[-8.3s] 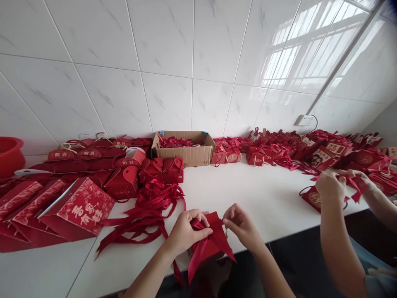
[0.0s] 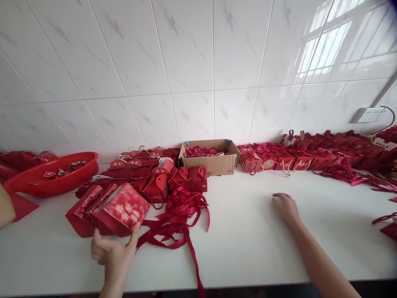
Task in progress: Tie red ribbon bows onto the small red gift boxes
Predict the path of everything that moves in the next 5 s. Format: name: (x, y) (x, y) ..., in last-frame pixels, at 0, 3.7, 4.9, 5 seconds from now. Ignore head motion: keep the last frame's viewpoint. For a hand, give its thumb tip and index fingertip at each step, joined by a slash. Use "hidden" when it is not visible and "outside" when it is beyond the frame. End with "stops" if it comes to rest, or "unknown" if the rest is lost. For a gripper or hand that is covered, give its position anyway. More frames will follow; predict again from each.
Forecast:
small red gift box with cord handles: (197, 179) (197, 179) (232, 245) (232, 245)
red satin ribbon: hidden (271, 294) (268, 286) (266, 283)
right hand: (274, 199)/(272, 197) outside (257, 259)/(244, 262) (256, 254)/(243, 259)

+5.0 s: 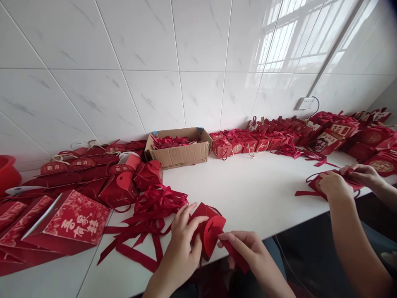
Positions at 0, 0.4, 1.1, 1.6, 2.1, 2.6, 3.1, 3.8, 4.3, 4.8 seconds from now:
small red gift box with cord handles: (207, 229) (207, 230) (203, 235) (201, 234) (202, 236) (202, 238) (202, 238) (208, 236) stops
red satin ribbon: (236, 255) (224, 250) (217, 240) (212, 229) (196, 218) (192, 218) (192, 219) (208, 228) stops
left hand: (195, 233)/(208, 220) (200, 228)/(209, 220) (199, 220)/(211, 215) (182, 219)/(184, 211) (183, 221)/(183, 212) (184, 222)/(183, 212) (182, 220)/(187, 209) (162, 227)/(161, 235) (161, 209)/(166, 198) (143, 201)/(152, 193)
right hand: (227, 233)/(216, 240) (218, 232)/(210, 243) (213, 223)/(207, 223) (208, 208)/(207, 220) (201, 215)/(201, 224) (197, 218)/(197, 226) (195, 217)/(192, 223) (222, 259)/(217, 269) (239, 231)/(238, 216) (270, 215)/(266, 212)

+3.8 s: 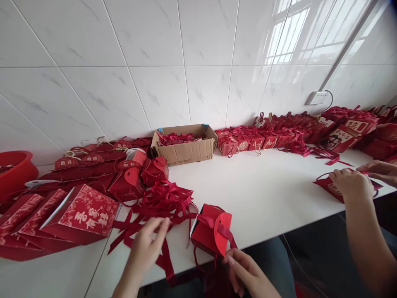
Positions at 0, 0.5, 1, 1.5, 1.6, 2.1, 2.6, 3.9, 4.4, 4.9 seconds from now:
red satin ribbon: (214, 224) (214, 224) (217, 223) (217, 223) (216, 225) (220, 235) (220, 238) (225, 203) (228, 186) (217, 221)
left hand: (168, 222)/(167, 229) (167, 204)/(172, 193) (150, 196)/(159, 189) (159, 192)/(164, 183) (170, 190)/(169, 178) (209, 171)/(209, 169) (208, 170)/(205, 167) (228, 182)/(223, 177) (209, 184)/(203, 168) (166, 221)/(166, 217)
right hand: (228, 256)/(223, 265) (246, 229)/(244, 213) (279, 214)/(274, 210) (298, 190)/(293, 188) (283, 184)/(281, 180) (248, 169)/(240, 174) (250, 177)/(242, 176) (243, 184)/(233, 195) (258, 187)/(245, 186) (277, 229)/(276, 218)

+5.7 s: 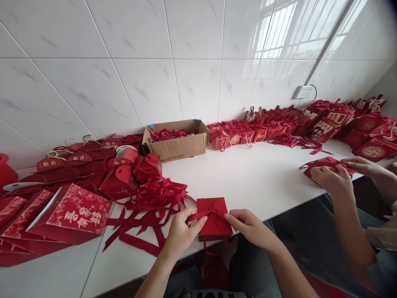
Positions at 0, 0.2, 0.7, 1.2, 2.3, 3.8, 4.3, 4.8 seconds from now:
small red gift box with cord handles: (213, 219) (214, 219) (212, 219) (213, 219) (212, 220) (214, 221) (214, 228) (213, 222)
red satin ribbon: (212, 212) (212, 213) (212, 217) (213, 216) (212, 217) (206, 215) (214, 209) (214, 203)
left hand: (206, 216)/(194, 226) (207, 217)/(199, 225) (202, 218)/(198, 225) (206, 218)/(201, 215) (206, 221)/(202, 215) (205, 220)/(199, 221) (207, 203)/(211, 212) (210, 208)/(211, 204)
right hand: (227, 213)/(237, 229) (226, 217)/(237, 232) (226, 214)/(237, 229) (227, 216)/(234, 223) (232, 215)/(236, 224) (214, 212)/(215, 206) (213, 210)/(210, 218) (215, 204)/(212, 217)

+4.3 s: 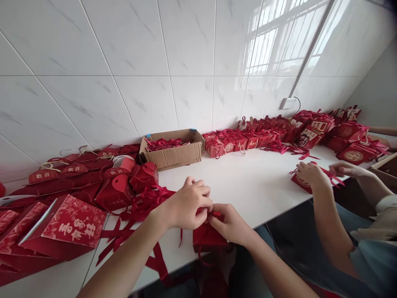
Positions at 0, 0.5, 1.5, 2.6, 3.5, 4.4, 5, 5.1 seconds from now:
red satin ribbon: (210, 214) (209, 209) (207, 211) (211, 218) (208, 227) (208, 225) stops
left hand: (203, 208)/(207, 218) (206, 214)/(207, 210) (202, 217)/(205, 219) (204, 220)/(207, 222) (196, 221)/(199, 224) (203, 219)/(201, 226) (203, 222)/(198, 226) (204, 223)/(198, 227)
right hand: (209, 216)/(207, 224) (210, 210)/(208, 223) (209, 217)/(207, 222) (223, 220)/(215, 219) (223, 221)/(203, 228) (219, 225)/(202, 232) (222, 226)/(203, 236) (222, 225)/(204, 236)

